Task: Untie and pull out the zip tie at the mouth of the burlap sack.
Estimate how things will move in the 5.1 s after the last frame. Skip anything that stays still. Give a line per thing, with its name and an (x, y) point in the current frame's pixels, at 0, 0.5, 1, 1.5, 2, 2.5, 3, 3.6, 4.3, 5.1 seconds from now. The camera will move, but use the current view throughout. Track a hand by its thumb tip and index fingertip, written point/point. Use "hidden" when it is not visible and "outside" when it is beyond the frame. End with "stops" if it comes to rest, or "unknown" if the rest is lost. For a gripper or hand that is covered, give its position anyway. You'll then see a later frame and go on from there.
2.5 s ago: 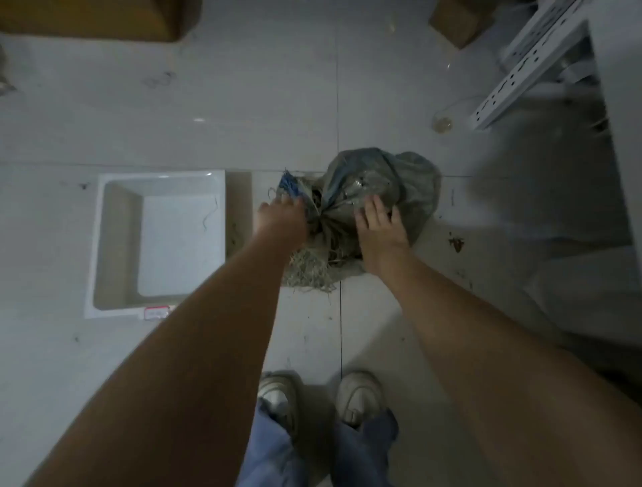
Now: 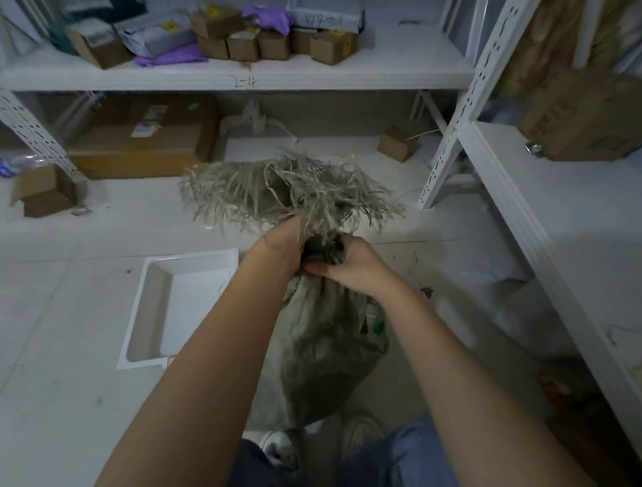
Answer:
gray-green woven sack with blue stripe: (319, 316) (337, 308) (340, 306) (327, 277) (320, 274) (314, 283) (322, 266) (312, 259) (304, 259) (338, 267)
thin white zip tie: hidden hidden hidden (313, 210) (313, 210) (313, 210) (313, 210) (331, 191) (339, 190) (348, 186)
right hand: (303, 264)/(314, 243) (336, 262)/(326, 228) (332, 260)/(341, 213) (334, 231)/(333, 213) (335, 222)/(325, 217) (306, 228)/(313, 210) (338, 205)/(339, 199) (331, 214)/(328, 192) (340, 195)/(341, 200) (355, 192)/(355, 197)

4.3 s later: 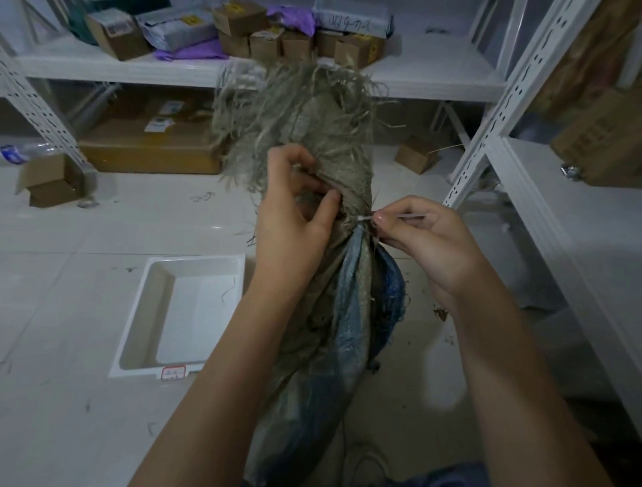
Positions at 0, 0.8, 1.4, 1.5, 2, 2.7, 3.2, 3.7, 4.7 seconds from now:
gray-green woven sack with blue stripe: (326, 286) (364, 298) (354, 287) (355, 292) (355, 302) (359, 300) (369, 292) (351, 297) (361, 297)
thin white zip tie: (386, 217) (399, 212) (379, 203) (380, 208) (386, 224) (384, 222) (377, 208) (381, 222) (388, 209)
left hand: (335, 187)/(318, 163) (381, 222)/(388, 213) (367, 214)/(377, 193) (366, 218)/(374, 203) (370, 231)/(377, 226) (367, 228)/(376, 224) (364, 219)/(369, 207) (366, 221)/(369, 222) (382, 216)/(373, 217)
right hand: (371, 214)/(373, 220) (388, 211)/(389, 217) (385, 207)/(385, 210) (382, 211)/(384, 217) (374, 232)/(371, 219) (373, 221)/(370, 220) (381, 216)/(378, 211) (372, 224)/(371, 223) (379, 214)/(373, 214)

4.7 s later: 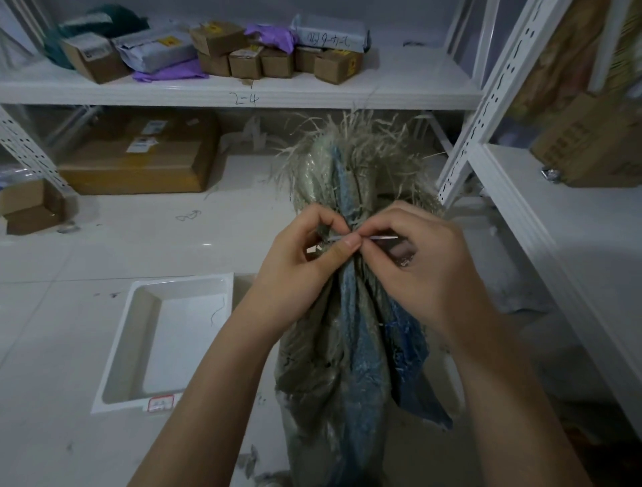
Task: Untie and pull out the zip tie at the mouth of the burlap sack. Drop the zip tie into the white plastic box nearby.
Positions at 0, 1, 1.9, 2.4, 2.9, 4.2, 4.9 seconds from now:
gray-green woven sack with blue stripe: (346, 321) (336, 304) (313, 372) (310, 366) (297, 364) (286, 357) (286, 357)
thin white zip tie: (361, 237) (357, 216) (328, 344) (323, 314) (280, 281) (221, 320) (185, 358)
left hand: (363, 236)/(354, 237) (341, 213)/(341, 222) (321, 343)/(320, 346) (314, 314)/(308, 317) (300, 285)/(300, 288) (206, 311)/(207, 312) (178, 377)/(182, 377)
right hand: (360, 233)/(354, 233) (361, 217)/(363, 215) (327, 346)/(328, 346) (329, 329)/(333, 321) (300, 322)/(306, 296) (224, 316)/(227, 314) (190, 367)/(190, 368)

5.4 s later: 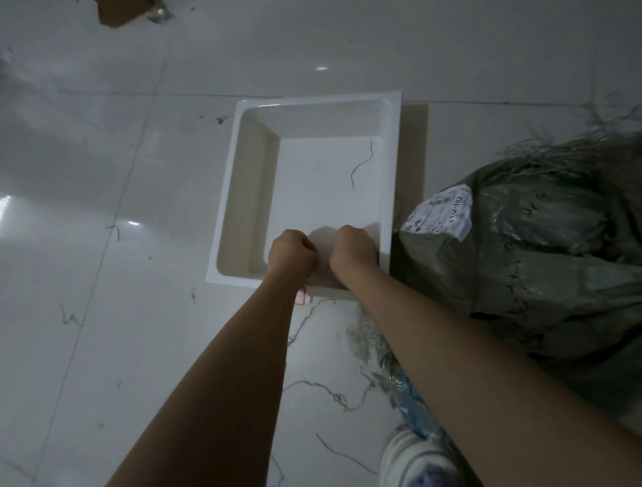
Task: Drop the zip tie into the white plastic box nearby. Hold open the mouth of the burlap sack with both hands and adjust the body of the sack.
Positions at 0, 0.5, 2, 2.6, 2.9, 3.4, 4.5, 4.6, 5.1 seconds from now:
gray-green woven sack with blue stripe: (532, 271) (532, 271) (636, 329) hidden hidden hidden hidden hidden hidden
left hand: (306, 258)/(316, 257) (301, 285)/(308, 283) outside unknown
right hand: (345, 248)/(343, 241) (343, 274)/(340, 269) outside unknown

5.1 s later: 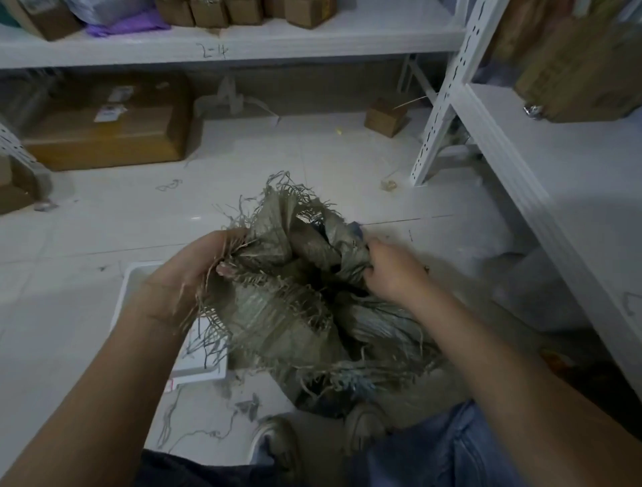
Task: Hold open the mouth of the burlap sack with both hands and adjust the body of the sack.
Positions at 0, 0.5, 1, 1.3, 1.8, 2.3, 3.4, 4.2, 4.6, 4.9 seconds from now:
gray-green woven sack with blue stripe: (311, 306) (306, 349) (329, 335) (323, 333) (327, 349) (313, 346) (323, 343) (325, 331) (314, 318) (328, 328)
left hand: (257, 236)/(258, 249) (311, 278)/(296, 224) (241, 230)/(252, 229) (194, 218)/(203, 224) (231, 230)/(235, 247) (215, 236)/(197, 234) (270, 258)/(273, 264) (313, 379)/(305, 346) (266, 323)/(272, 321) (341, 372)/(334, 328)
right hand: (363, 266)/(367, 239) (353, 241)/(339, 239) (384, 219)/(383, 230) (434, 201)/(427, 218) (350, 228)/(384, 190) (330, 270)/(331, 274) (313, 301)/(348, 253) (361, 271)/(354, 271) (386, 266)/(378, 266) (377, 258)/(373, 261)

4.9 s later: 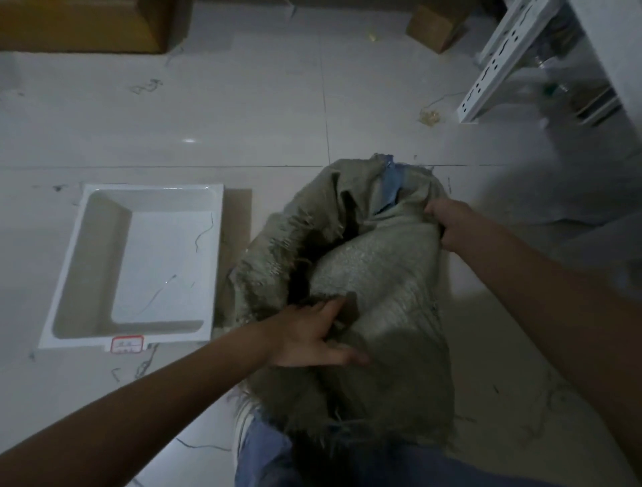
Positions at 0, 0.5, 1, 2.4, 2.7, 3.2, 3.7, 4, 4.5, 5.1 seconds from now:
gray-green woven sack with blue stripe: (346, 296) (331, 294) (326, 287) (360, 271) (360, 279) (342, 261) (332, 294) (330, 289) (339, 285) (342, 276)
left hand: (365, 363)/(354, 297) (286, 372)/(307, 288) (264, 340)/(264, 328) (324, 249)/(327, 186) (314, 228)/(310, 201) (284, 195)/(289, 199) (273, 223)/(261, 240) (338, 277)/(338, 264) (298, 259)/(301, 248) (277, 313)/(295, 305)
right hand: (420, 210)/(413, 214) (377, 355)/(325, 287) (382, 323)/(376, 316) (390, 271)/(450, 240) (390, 260)/(430, 241) (415, 207)/(407, 201) (395, 207)/(396, 208) (336, 314)/(330, 279) (359, 343)/(367, 311) (400, 253)/(406, 217)

